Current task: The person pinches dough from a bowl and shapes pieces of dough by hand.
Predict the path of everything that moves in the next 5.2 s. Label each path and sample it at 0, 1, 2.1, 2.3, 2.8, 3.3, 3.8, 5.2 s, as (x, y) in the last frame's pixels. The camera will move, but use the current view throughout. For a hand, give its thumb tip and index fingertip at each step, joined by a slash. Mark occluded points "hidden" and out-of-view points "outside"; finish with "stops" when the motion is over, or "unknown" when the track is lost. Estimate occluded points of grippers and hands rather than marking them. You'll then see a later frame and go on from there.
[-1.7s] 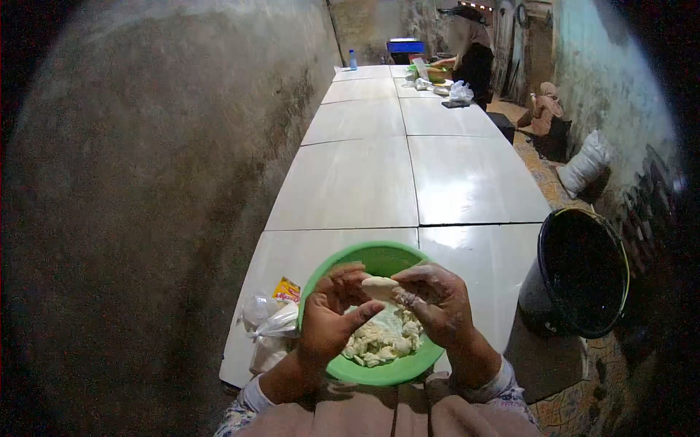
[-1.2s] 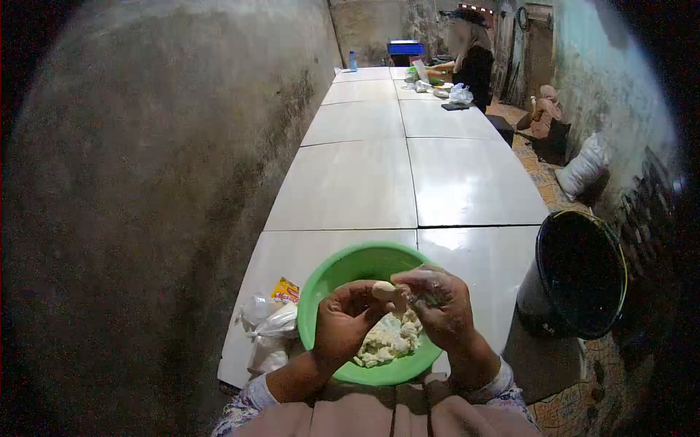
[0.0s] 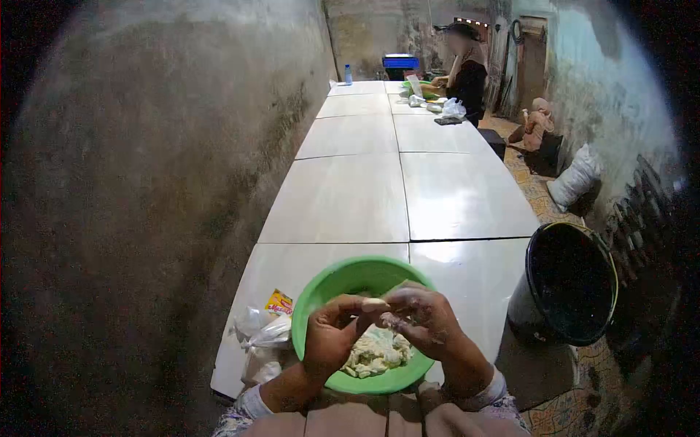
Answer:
small oval dough piece: (374, 304) (368, 310) (365, 308) (368, 309) (360, 305) (368, 312) (376, 314) (363, 299)
left hand: (373, 312)/(375, 302) (364, 316)/(378, 305) (360, 315)/(363, 307) (360, 314)/(364, 303) (347, 306)/(357, 301) (377, 324)/(358, 287) (377, 329)/(371, 304) (346, 304)/(354, 293)
right hand: (387, 316)/(383, 300) (388, 305)/(382, 296) (376, 326)/(374, 317) (378, 321)/(380, 311) (375, 316)/(373, 301) (378, 316)/(376, 311) (385, 311)/(381, 308) (372, 308)/(369, 296)

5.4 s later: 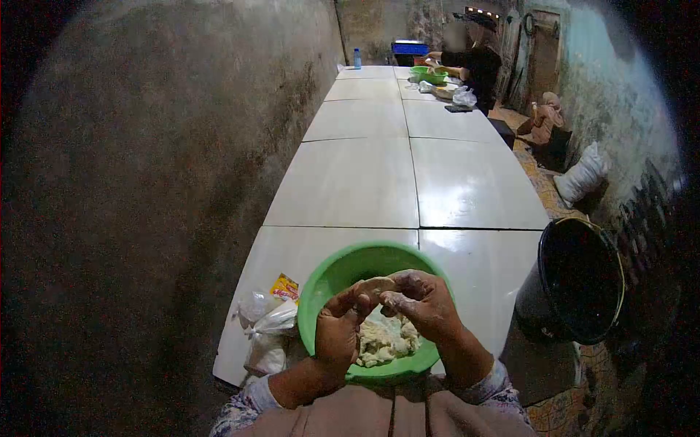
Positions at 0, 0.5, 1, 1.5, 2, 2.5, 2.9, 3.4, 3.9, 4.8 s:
small oval dough piece: (376, 287) (374, 291) (370, 290) (378, 292) (381, 293) (373, 291) (350, 307) (347, 307) (344, 308) hidden
left hand: (361, 294)/(366, 280) (374, 298)/(366, 276) (372, 295)/(364, 275) (377, 302)/(379, 284) (380, 303)/(381, 294) (372, 299)/(372, 285) (328, 276)/(367, 267) (337, 279)/(382, 280) (323, 279)/(355, 274) (340, 291)/(369, 296)
right hand: (386, 294)/(382, 283) (392, 288)/(387, 272) (381, 289)/(379, 273) (392, 298)/(387, 281) (390, 289)/(384, 284) (382, 298)/(379, 285) (372, 319)/(352, 308) (371, 323)/(360, 307) (367, 329)/(348, 313) (355, 322)/(350, 314)

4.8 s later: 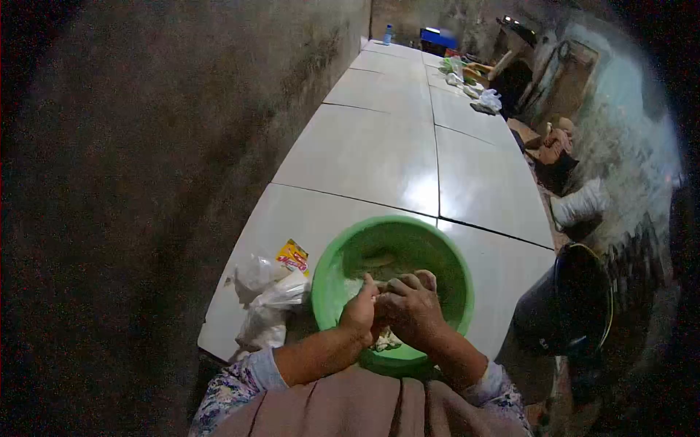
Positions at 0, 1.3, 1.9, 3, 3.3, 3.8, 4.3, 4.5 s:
small oval dough piece: hidden hidden (395, 309) hidden hidden (445, 312) hidden hidden
left hand: (366, 271)/(396, 281) (391, 273)/(416, 259) (406, 263)/(417, 264) (403, 267)/(431, 228) (422, 262)/(444, 233) (404, 265)/(437, 233) (395, 260)/(451, 266) (381, 265)/(428, 302)
right hand: (384, 308)/(380, 299) (391, 266)/(408, 223) (460, 284)/(460, 256) (452, 304)/(453, 243) (493, 331)/(486, 246) (464, 301)/(463, 237) (453, 268)/(461, 226) (497, 259)/(482, 226)

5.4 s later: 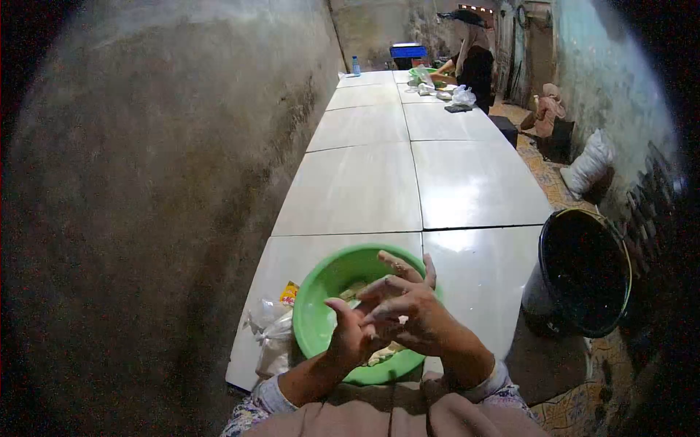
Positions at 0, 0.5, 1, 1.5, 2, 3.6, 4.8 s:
left hand: (318, 291)/(389, 287) (326, 290)/(381, 266) (378, 310)/(390, 302) (335, 291)/(378, 259) (340, 283)/(394, 270) (337, 289)/(381, 262) (397, 324)/(363, 266)
right hand: (377, 324)/(366, 315) (372, 305)/(373, 294) (366, 315)/(357, 261) (366, 291)/(372, 248) (421, 267)/(416, 220) (362, 298)/(377, 244) (396, 307)/(388, 287)

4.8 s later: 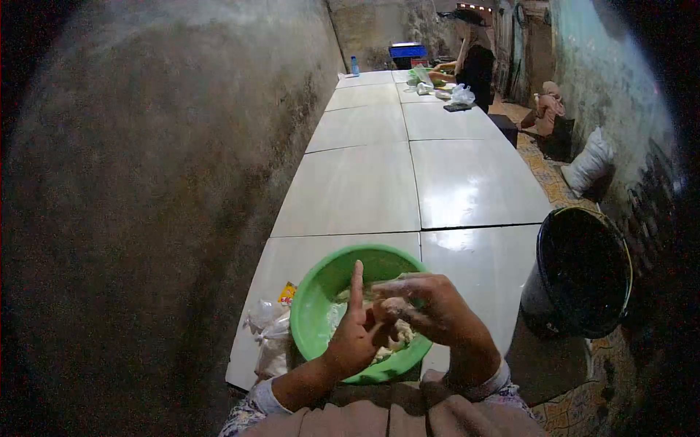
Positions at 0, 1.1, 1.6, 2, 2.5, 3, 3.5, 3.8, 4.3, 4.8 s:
small oval dough piece: hidden hidden hidden (366, 301) (357, 301) hidden hidden hidden (376, 322) hidden
left hand: (391, 324)/(358, 266) (378, 329)/(349, 266) (377, 324)/(336, 259) (369, 315)/(361, 293) (367, 314)/(341, 265) (335, 287)/(395, 269) (337, 299)/(388, 278) (390, 295)/(414, 301) (371, 288)/(395, 272) (309, 289)/(357, 253)
right hand: (389, 307)/(381, 287) (383, 317)/(369, 298) (381, 308)/(364, 286) (375, 304)/(371, 292) (373, 309)/(364, 289) (363, 306)/(369, 243) (367, 279)/(382, 232) (442, 244)/(428, 215) (410, 257)/(403, 226) (331, 346)/(329, 282)

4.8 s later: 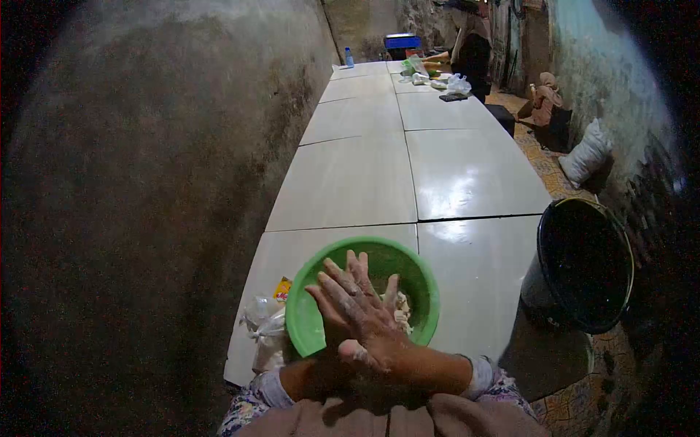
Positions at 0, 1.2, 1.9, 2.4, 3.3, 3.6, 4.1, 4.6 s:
small oval dough piece: hidden (359, 309) (345, 297) (350, 295) (357, 292) stops
left hand: (300, 288)/(350, 248) (339, 274)/(362, 289) (306, 269)/(353, 244) (370, 311)/(379, 262) (352, 270)/(349, 249) (334, 290)/(328, 271) (406, 316)/(399, 287) (350, 351)/(348, 338)
right hand: (324, 346)/(320, 280) (440, 257)/(409, 219) (355, 316)/(358, 291) (332, 337)/(327, 271) (435, 252)/(448, 214) (428, 263)/(436, 225) (426, 270)/(434, 232) (412, 278)/(418, 242)

